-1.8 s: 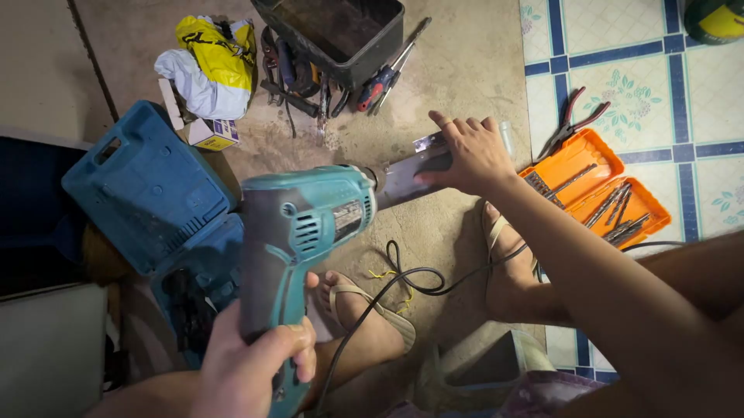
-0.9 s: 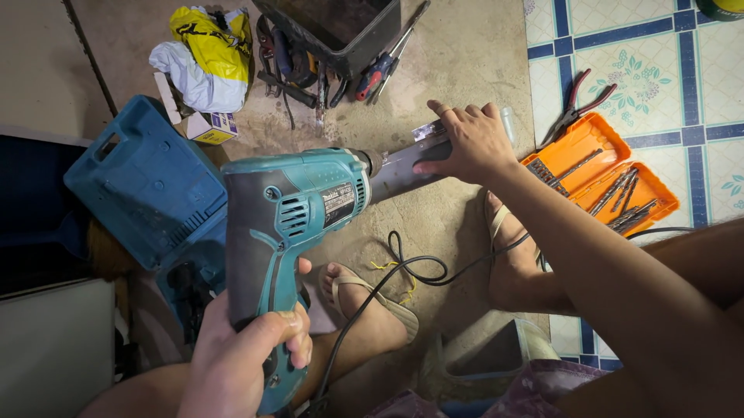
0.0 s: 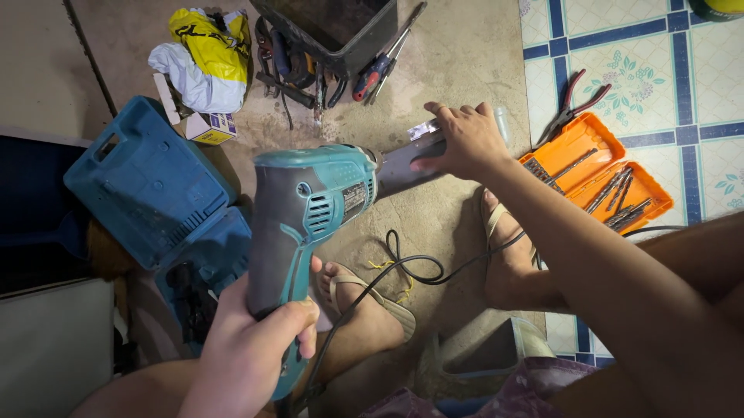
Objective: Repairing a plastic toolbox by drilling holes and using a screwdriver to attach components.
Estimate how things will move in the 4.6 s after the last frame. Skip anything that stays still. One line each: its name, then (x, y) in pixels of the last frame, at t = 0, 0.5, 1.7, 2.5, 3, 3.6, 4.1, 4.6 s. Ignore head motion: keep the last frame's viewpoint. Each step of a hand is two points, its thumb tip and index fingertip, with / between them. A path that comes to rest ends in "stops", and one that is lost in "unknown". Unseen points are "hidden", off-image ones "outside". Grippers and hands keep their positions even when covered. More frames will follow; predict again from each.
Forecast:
teal corded electric drill: (302, 215) (298, 213) (272, 213) (268, 208) (278, 203) (283, 201) (299, 207) (302, 187)
left hand: (308, 305)/(319, 274) (301, 305)/(315, 277) (282, 303)/(287, 257) (281, 300)/(286, 254) (290, 297)/(295, 250) (293, 295)/(298, 248) (301, 296)/(310, 271) (303, 275)/(311, 254)
right hand: (413, 172)/(430, 99) (426, 170)/(440, 120) (423, 168)/(438, 118) stops

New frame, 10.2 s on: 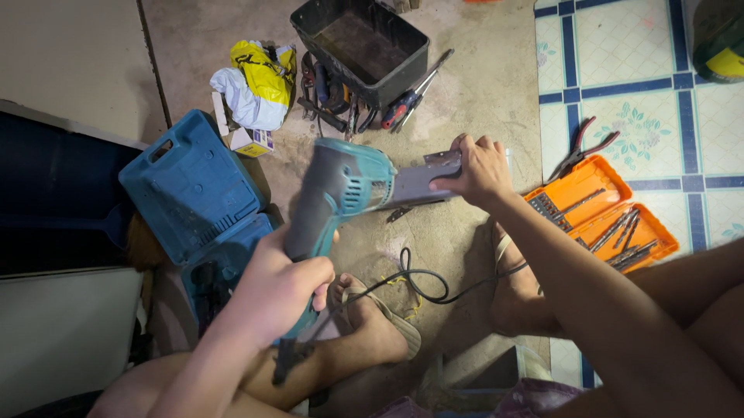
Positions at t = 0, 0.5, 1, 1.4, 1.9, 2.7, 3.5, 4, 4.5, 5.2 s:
teal corded electric drill: (335, 197) (254, 181) (241, 196) (230, 191) (230, 197) (306, 198) (348, 177) (329, 176) (324, 155) (354, 191)
gray plastic toolbox lid: (428, 181) (414, 185) (416, 177) (417, 175) (418, 158) (459, 37) (465, 75) (454, 146) (436, 183) (441, 195)
left hand: (330, 267)/(335, 246) (267, 253)/(275, 227) (253, 261)/(265, 242) (257, 251)/(253, 249) (256, 259)/(257, 248) (329, 253)/(325, 254) (367, 238)/(366, 245) (344, 238)/(342, 243) (336, 239)/(334, 232) (357, 269)/(355, 264)
right hand: (432, 189)/(455, 151) (434, 180)/(456, 155) (444, 171)/(463, 149) (447, 167)/(462, 150) (457, 159)/(477, 156) (531, 126)/(533, 103) (511, 152)/(523, 131) (496, 170)/(496, 165) (461, 192)/(451, 193) (458, 208)/(460, 199)

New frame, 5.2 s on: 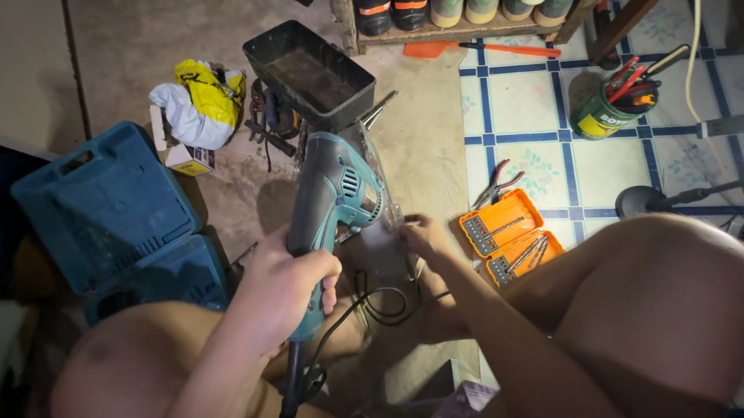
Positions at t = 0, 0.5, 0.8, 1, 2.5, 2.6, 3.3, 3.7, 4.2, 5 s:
teal corded electric drill: (332, 195) (319, 212) (313, 213) (310, 212) (305, 198) (304, 198) (335, 192) (337, 185) (335, 190) (333, 193)
gray plastic toolbox lid: (385, 215) (370, 240) (364, 240) (365, 248) (368, 193) (364, 196) (357, 123) (364, 237) (368, 237) (371, 236)
left hand: (333, 262)/(330, 258) (331, 282)/(331, 266) (329, 277)/(325, 269) (328, 272)/(322, 259) (301, 250)/(302, 255) (298, 250)/(303, 250) (336, 244)/(323, 257) (342, 237)/(328, 251) (336, 240)/(322, 252) (339, 243)/(321, 250)
right hand: (399, 227)/(401, 219) (370, 229)/(358, 181) (369, 241)/(356, 166) (333, 242)/(342, 152) (367, 171)/(352, 157) (374, 187)/(343, 156) (371, 222)/(346, 170) (374, 217)/(347, 160) stops

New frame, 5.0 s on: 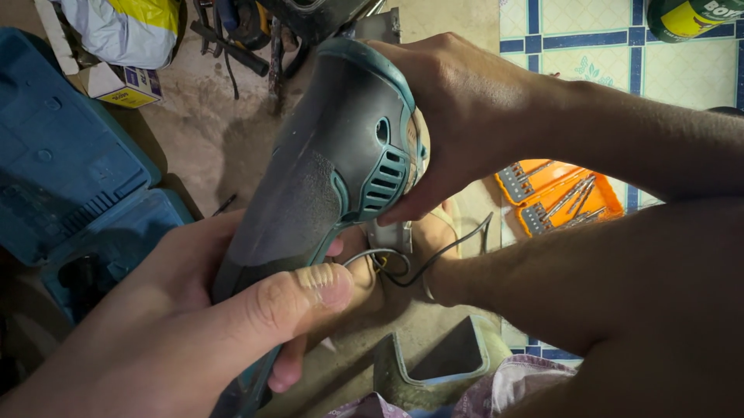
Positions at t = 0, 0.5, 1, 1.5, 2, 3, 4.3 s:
teal corded electric drill: (325, 174) (325, 173) (324, 172) (319, 177) (317, 174) (315, 181) (195, 210)
gray plastic toolbox lid: (391, 236) (392, 234) (394, 235) (399, 237) (403, 234) (402, 230) (350, 159)
left hand: (344, 279)/(311, 267) (340, 283)/(317, 261) (337, 283)/(320, 261) (328, 288)/(319, 271) (331, 288)/(313, 268) (327, 269)/(302, 269) (187, 271)/(198, 254)
right hand: (395, 220)/(341, 108) (395, 221)/(341, 102) (393, 223)/(340, 102) (396, 224)/(338, 98) (394, 227)/(334, 85) (395, 218)/(335, 88) (384, 130)/(391, 112)

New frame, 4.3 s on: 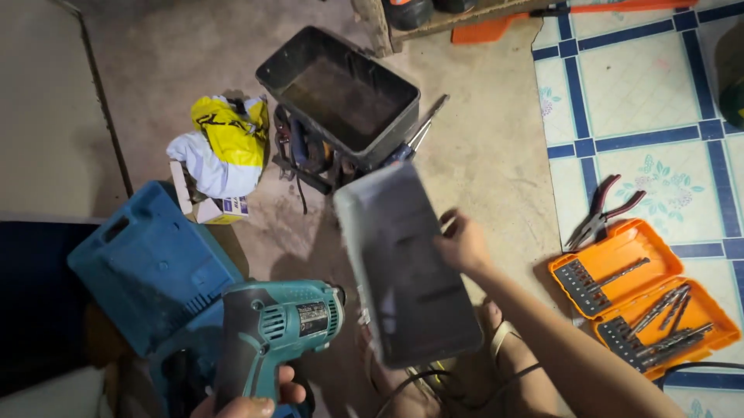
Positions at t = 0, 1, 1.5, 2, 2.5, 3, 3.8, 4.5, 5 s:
teal corded electric drill: (273, 329) (428, 226) (428, 214) (426, 204) (420, 203) (430, 223) (436, 221) stops
gray plastic toolbox lid: (407, 265) (523, 235) (540, 216) (549, 199) (561, 200) (569, 186) (569, 189) (595, 216) (572, 207)
screwdriver with red and blue handle: (409, 145) (409, 145) (409, 145) (409, 145) (409, 145) (409, 145) (432, 157) (424, 151) (429, 142)
left hand: (264, 395)/(273, 371) (402, 316)/(415, 285) (383, 280)/(409, 261) (390, 295)/(414, 259) (398, 255)/(420, 234) (429, 271)/(436, 271) (401, 205)/(396, 194) (401, 205)/(418, 182) (401, 188)/(405, 161)
right hand: (438, 240)/(444, 222) (557, 256)/(584, 231) (585, 250)/(609, 225) (487, 308)/(482, 263) (516, 292)/(511, 277) (529, 281)/(519, 265) (508, 278)/(507, 267) (657, 351)/(647, 319) (620, 339)/(617, 329)

